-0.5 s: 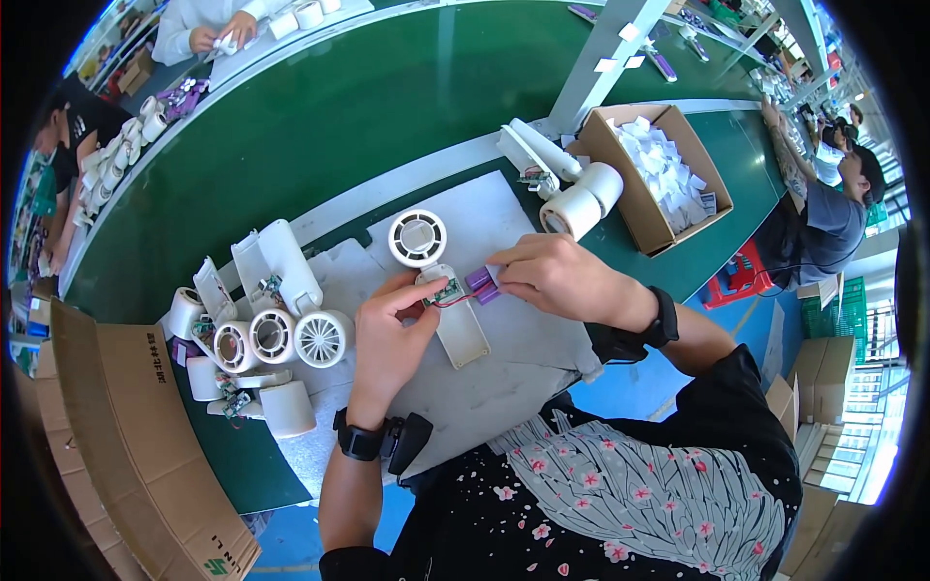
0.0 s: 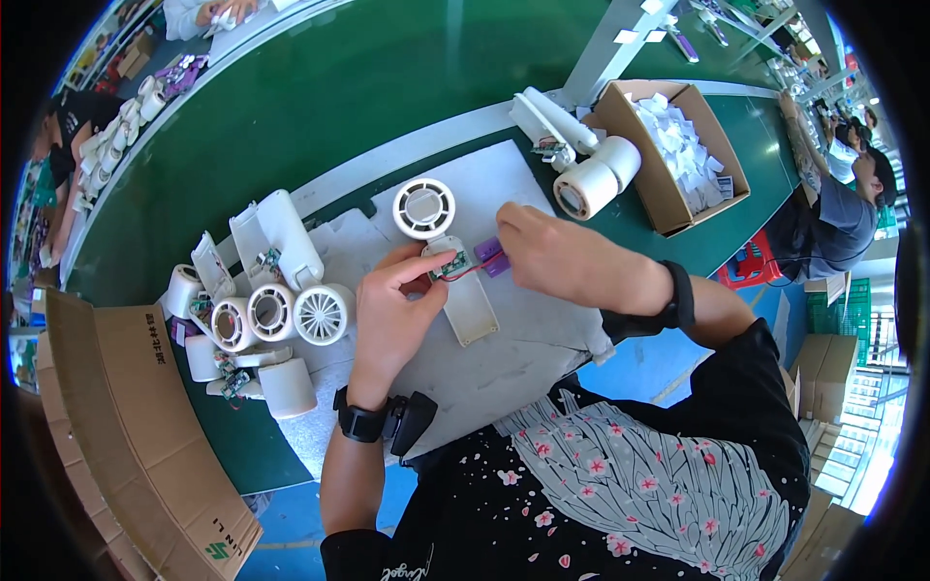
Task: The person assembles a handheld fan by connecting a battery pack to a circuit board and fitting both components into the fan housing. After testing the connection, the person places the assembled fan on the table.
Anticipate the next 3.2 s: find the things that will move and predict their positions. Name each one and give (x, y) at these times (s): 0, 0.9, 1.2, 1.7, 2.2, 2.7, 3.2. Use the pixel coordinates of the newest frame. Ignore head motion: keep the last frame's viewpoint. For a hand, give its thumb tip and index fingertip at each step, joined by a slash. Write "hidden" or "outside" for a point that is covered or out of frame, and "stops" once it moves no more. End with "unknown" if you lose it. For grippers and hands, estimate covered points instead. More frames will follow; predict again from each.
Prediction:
purple battery pack: (493, 257) (517, 284) (515, 318) (509, 313) (478, 320) (477, 314) (467, 314)
left hand: (439, 283)/(450, 249) (440, 288)/(448, 252) (444, 294)/(451, 257) (453, 292)/(455, 262) (448, 290)/(457, 261) (444, 292)/(457, 263) (453, 307)/(455, 269)
right hand: (526, 260)/(527, 251) (519, 288)/(473, 258) (542, 354)/(474, 283) (536, 359)/(481, 282) (500, 351)/(460, 296) (503, 347)/(475, 310) (493, 345)/(465, 291)

